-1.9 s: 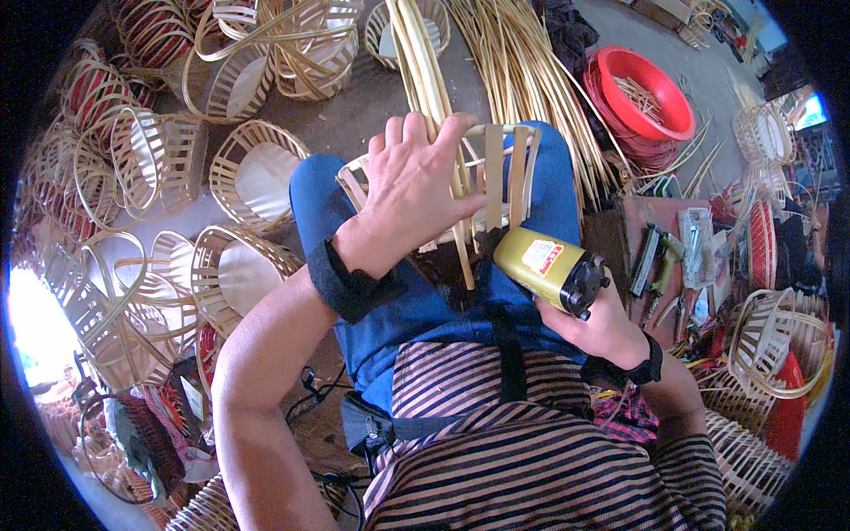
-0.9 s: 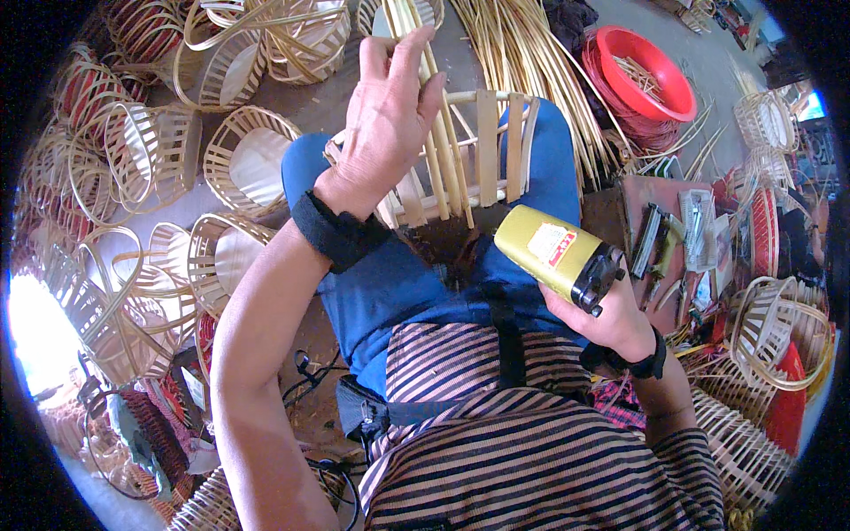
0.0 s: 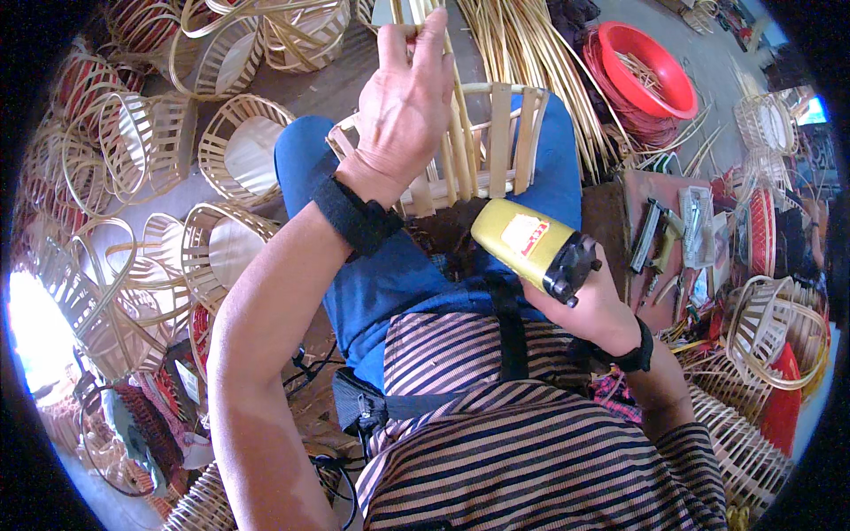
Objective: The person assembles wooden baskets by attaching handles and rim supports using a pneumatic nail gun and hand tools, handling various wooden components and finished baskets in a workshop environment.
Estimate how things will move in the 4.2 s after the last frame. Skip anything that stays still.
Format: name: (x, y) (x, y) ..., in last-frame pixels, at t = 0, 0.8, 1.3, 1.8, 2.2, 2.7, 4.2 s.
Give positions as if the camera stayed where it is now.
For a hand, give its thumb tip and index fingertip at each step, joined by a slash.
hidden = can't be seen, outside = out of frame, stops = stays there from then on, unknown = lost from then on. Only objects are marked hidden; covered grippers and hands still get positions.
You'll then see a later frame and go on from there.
slatted wooden basket with bamboo handle: (449, 149) (440, 178) (448, 174) (423, 158) (357, 164) (470, 81) (559, 55)
yellow nail gun with black cap: (529, 248) (573, 164) (558, 172) (730, 208) (700, 282) (698, 299) (698, 299)
olive-green nail gun: (657, 235) (657, 235) (657, 235) (657, 235) (657, 235) (648, 225) (550, 130)
left hand: (459, 63)/(449, 18) (454, 29)/(479, 58) (471, 31)/(496, 60) (372, 11)/outside outside outside (420, 26)/outside
right hand: (529, 276)/(524, 246) (572, 198)/(563, 158) (557, 213)/(552, 173) (643, 240)/(646, 222) (651, 294)/(678, 289) (635, 231)/(652, 226) (498, 164)/(496, 129)

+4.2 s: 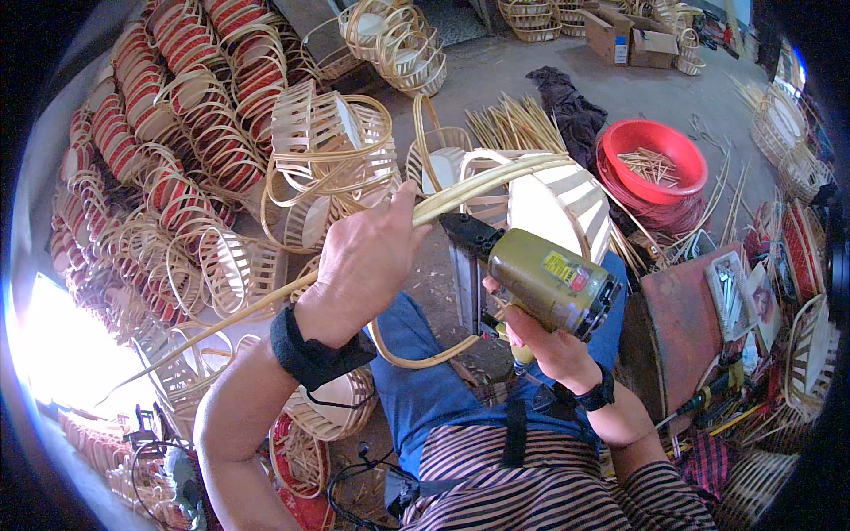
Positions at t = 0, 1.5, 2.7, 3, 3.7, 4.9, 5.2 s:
slatted wooden basket with bamboo handle: (538, 212) (476, 299) (465, 305) (468, 302) (454, 311) stops
olive-green nail gun: (538, 279) (666, 335) (666, 335) (666, 335) (666, 335) (660, 263) (588, 264)
left hand: (434, 220)/(423, 178) (491, 182)/(491, 166) (396, 208)/(382, 157) (361, 229)/(356, 197) (368, 244)/(380, 191) (400, 222)/(411, 182) (404, 223)/(411, 180)
right hand: (511, 312)/(509, 283) (644, 184)/(632, 173) (477, 197)/(487, 160) (460, 189)/(487, 163) (510, 192)/(523, 180) (654, 277)/(654, 272) (572, 290)/(566, 266)

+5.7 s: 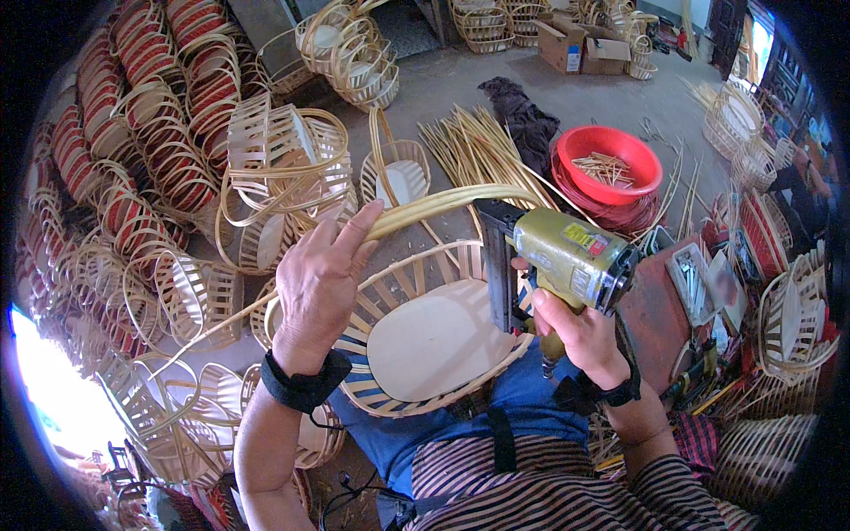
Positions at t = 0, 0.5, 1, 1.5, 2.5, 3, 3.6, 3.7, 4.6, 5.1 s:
slatted wooden basket with bamboo handle: (428, 329) (429, 328) (432, 329) (424, 332) (417, 343) (435, 338) (432, 339) (427, 342) (436, 344) (441, 341)
olive-green nail gun: (558, 260) (559, 259) (555, 252) (540, 270) (517, 283) (424, 335) (444, 342) stops
left hand: (379, 237)/(385, 195) (381, 235)/(388, 193) (362, 239)/(371, 192) (359, 231)/(355, 190) (376, 227)/(358, 189) (365, 237)/(301, 173) (320, 276)/(303, 241) (319, 278)/(300, 244) (377, 309)/(376, 314) (365, 284)/(358, 275)
right hand: (546, 285)/(541, 257) (546, 286)/(545, 269) (544, 274)/(540, 249) (525, 295)/(520, 269) (486, 328)/(475, 296) (452, 344)/(441, 318) (348, 232)/(362, 187) (345, 238)/(363, 197) (374, 279)/(374, 223) (364, 262)/(341, 211)

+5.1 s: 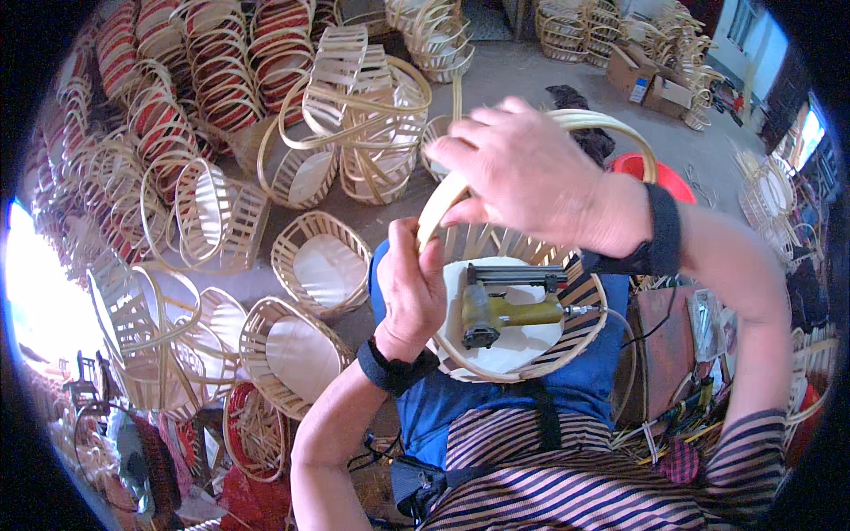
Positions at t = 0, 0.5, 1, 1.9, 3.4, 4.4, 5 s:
slatted wooden basket with bamboo handle: (515, 303) (511, 297) (520, 299) (526, 301) (487, 297) (508, 291) (512, 300)
yellow nail gun with black cap: hidden hidden hidden hidden (686, 400) (584, 363) (604, 341)
olive-green nail gun: (505, 305) (485, 305) (608, 253) (602, 257) (672, 336) stops
left hand: (445, 228)/(434, 219) (459, 223)/(448, 214) (500, 191)/(479, 182) (502, 192)/(482, 180) (492, 240)/(467, 199) (530, 305)/(545, 226) (538, 291)/(514, 199)
right hand: (461, 203)/(457, 145) (519, 318)/(504, 292) (598, 288)/(597, 254) (600, 297)/(595, 247) (683, 387)/(689, 395) (585, 389)/(580, 365) (593, 366)/(590, 339)

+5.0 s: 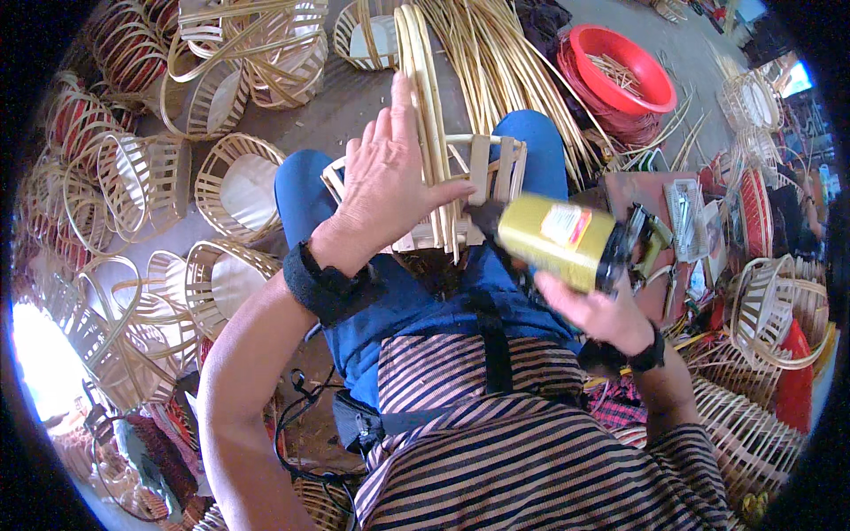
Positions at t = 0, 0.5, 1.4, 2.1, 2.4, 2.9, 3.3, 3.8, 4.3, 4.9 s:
slatted wooden basket with bamboo handle: (438, 192) (428, 210) (382, 202) (434, 181) (441, 177) (435, 171) (437, 171) (369, 138) (269, 197) (271, 199)
yellow nail gun with black cap: (558, 242) (535, 178) (646, 318) stops
white-handled pruning shears: hidden hidden hidden hidden hidden (542, 240) (514, 213) (513, 223) (451, 208) (439, 185)
left hand: (473, 177)/(423, 70) (463, 186)/(413, 82) (384, 180)/(345, 102) (453, 118)/(420, 78) (462, 97)/(421, 72) (471, 91)/(419, 50) (473, 88)/(425, 53) (271, 59)/(269, 70) (189, 273)/(200, 258) (187, 271)/(199, 259)
right hand: (548, 270)/(543, 237) (538, 207)/(529, 174) (646, 277)/(671, 280) (665, 239)/(677, 239) (685, 227)/(691, 226) (566, 257)/(563, 225) (540, 244)/(536, 213) (530, 246)/(530, 227) (479, 205)/(442, 222) (454, 201)/(450, 226)

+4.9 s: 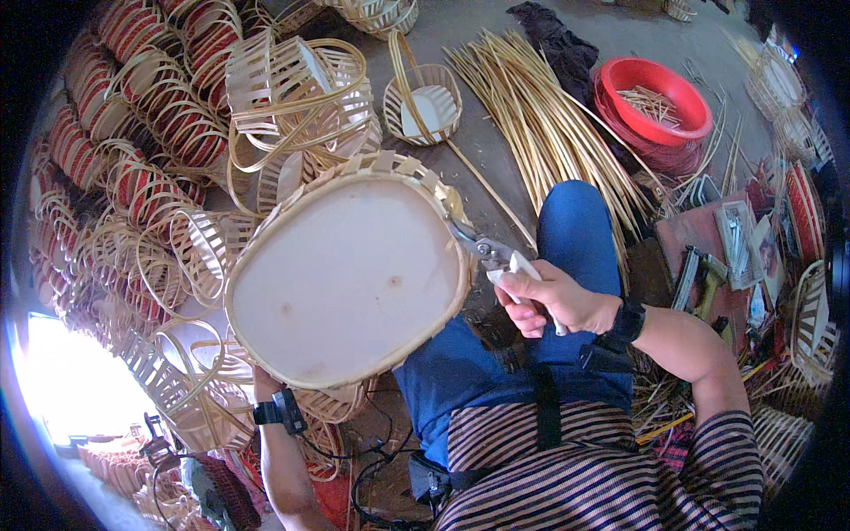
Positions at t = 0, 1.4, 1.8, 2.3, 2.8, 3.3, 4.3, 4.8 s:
slatted wooden basket with bamboo handle: (349, 272) (295, 277) (234, 275) (226, 202) stops
single long bamboo strip: hidden hidden hidden hidden hidden hidden (620, 279) (407, 170)
left hand: (270, 336)/(282, 326) (319, 297)/(302, 293) (282, 291)/(277, 278) (313, 232)/(294, 218) (404, 300)/(412, 298) (351, 279)/(364, 293) (401, 257)/(408, 259) (372, 165)/(327, 109)
right hand: (514, 279)/(513, 301) (652, 201)/(651, 197) (698, 240)/(698, 232) (703, 254)/(702, 249) (620, 280)/(625, 275) (595, 278)/(596, 263) (643, 341)/(636, 342) (654, 230)/(656, 229)

